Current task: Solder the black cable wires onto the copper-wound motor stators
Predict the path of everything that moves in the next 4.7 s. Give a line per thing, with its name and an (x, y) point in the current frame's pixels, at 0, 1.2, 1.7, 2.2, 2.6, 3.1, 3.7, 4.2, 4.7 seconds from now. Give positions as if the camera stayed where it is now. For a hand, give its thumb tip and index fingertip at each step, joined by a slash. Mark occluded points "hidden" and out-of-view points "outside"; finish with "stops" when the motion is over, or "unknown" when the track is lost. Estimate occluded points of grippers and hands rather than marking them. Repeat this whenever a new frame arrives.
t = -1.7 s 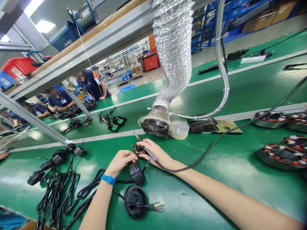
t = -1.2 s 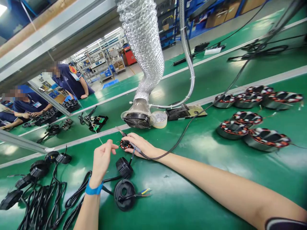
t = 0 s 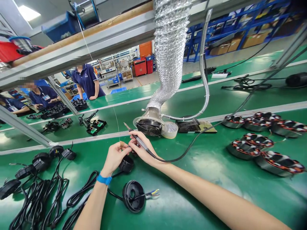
grey soldering iron: (140, 142) (134, 150) (134, 144) (142, 145) (153, 139) (150, 141) (153, 139) (152, 140) (147, 143)
black motor cap with cable: (127, 164) (123, 172) (125, 167) (127, 163) (122, 163) stops
right hand: (131, 143)/(129, 134) (127, 149)/(124, 142) (131, 149)/(125, 140) (132, 143)/(130, 136) (141, 137)/(139, 141) (140, 139)/(137, 144) (142, 137)/(139, 141) (141, 138)/(138, 141) (138, 138)/(134, 138)

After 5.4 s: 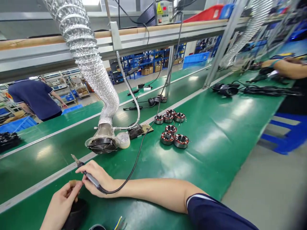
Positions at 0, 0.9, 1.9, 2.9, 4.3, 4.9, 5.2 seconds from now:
grey soldering iron: (90, 177) (92, 175) (105, 167) (106, 164) (90, 181) stops
black motor cap with cable: (76, 213) (69, 216) (70, 218) (70, 219) (73, 220) (76, 218) (75, 218)
thin solder wire: hidden (48, 157) (55, 157) (55, 157) (56, 152) (60, 157) (63, 153)
right hand: (84, 183)/(76, 173) (87, 179)/(79, 170) (93, 170)/(92, 177) (92, 168)/(92, 176) (85, 184)/(75, 174) (87, 185)/(78, 173) (88, 179)/(78, 175)

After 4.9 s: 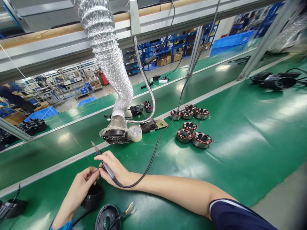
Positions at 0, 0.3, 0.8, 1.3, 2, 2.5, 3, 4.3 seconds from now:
grey soldering iron: (107, 168) (106, 167) (108, 170) (113, 167) (124, 165) (121, 167) (121, 166) (109, 169)
right hand: (101, 170)/(94, 159) (102, 166)/(94, 161) (103, 170)/(95, 163) (106, 171)/(101, 159) (110, 162)/(108, 170) (108, 165)/(106, 174) (109, 164)/(106, 172) (104, 172)/(98, 161)

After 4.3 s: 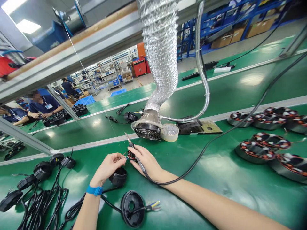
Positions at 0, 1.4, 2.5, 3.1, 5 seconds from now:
black motor cap with cable: (118, 176) (120, 174) (120, 176) (119, 176) (111, 182)
thin solder wire: (113, 131) hidden hidden (120, 146) (116, 125)
left hand: (127, 158)/(125, 161) (130, 154)/(125, 160) (129, 157)/(122, 160) (130, 155)/(124, 160) (133, 160)/(141, 163)

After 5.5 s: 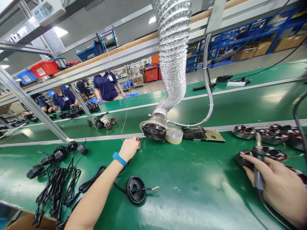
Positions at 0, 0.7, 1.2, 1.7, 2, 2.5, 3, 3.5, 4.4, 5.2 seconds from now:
grey soldering iron: (259, 167) (174, 168) (157, 159) (156, 160) (155, 159) (156, 159) (154, 158) (155, 158) (157, 158) (157, 159)
copper-wound motor stator: (139, 142) (132, 138) stops
copper-wound motor stator: (248, 160) (167, 164) (149, 158) (148, 158) (147, 159) (147, 159) (146, 158) (147, 158) (149, 156) (149, 155)
black motor cap with cable: (119, 156) (115, 147) stops
black motor cap with cable: (136, 190) (136, 190) (136, 190) (136, 190) (136, 190) (136, 190) (136, 190) (136, 190) hidden (137, 171)
thin solder wire: (124, 123) (98, 133) (121, 120) (121, 123) (123, 122) (117, 117) (119, 115) (121, 120) (127, 146) (122, 126)
left hand: (139, 146)/(137, 145) (117, 151)/(119, 143) (142, 149)/(145, 152) (140, 154)/(139, 158) (144, 152)/(142, 158) (141, 155)/(139, 160) (139, 150)/(140, 155) (144, 156)/(145, 163) (152, 180)/(151, 185) (145, 159)/(145, 160)
right hand: (241, 167)/(240, 156) (172, 171)/(165, 168) (148, 164)/(148, 154) (147, 165)/(146, 155) (148, 165)/(146, 157) (148, 165)/(146, 154) (148, 165)/(146, 155) (148, 164)/(146, 156) (149, 163)/(149, 152) (147, 157)/(148, 152)

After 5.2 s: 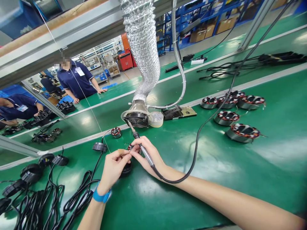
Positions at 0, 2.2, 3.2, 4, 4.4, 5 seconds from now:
grey soldering iron: (143, 150) (142, 160) (151, 148) (150, 148) (153, 147) (154, 146)
black motor cap with cable: (126, 168) (127, 177) (120, 165) stops
left hand: (131, 154)/(132, 154) (136, 157)/(132, 165) (126, 145)/(124, 148) stops
right hand: (133, 152)/(132, 147) (135, 162)/(129, 157) (138, 145)/(132, 146) (138, 144)/(132, 146) (139, 143)/(133, 144) (141, 142)/(134, 143)

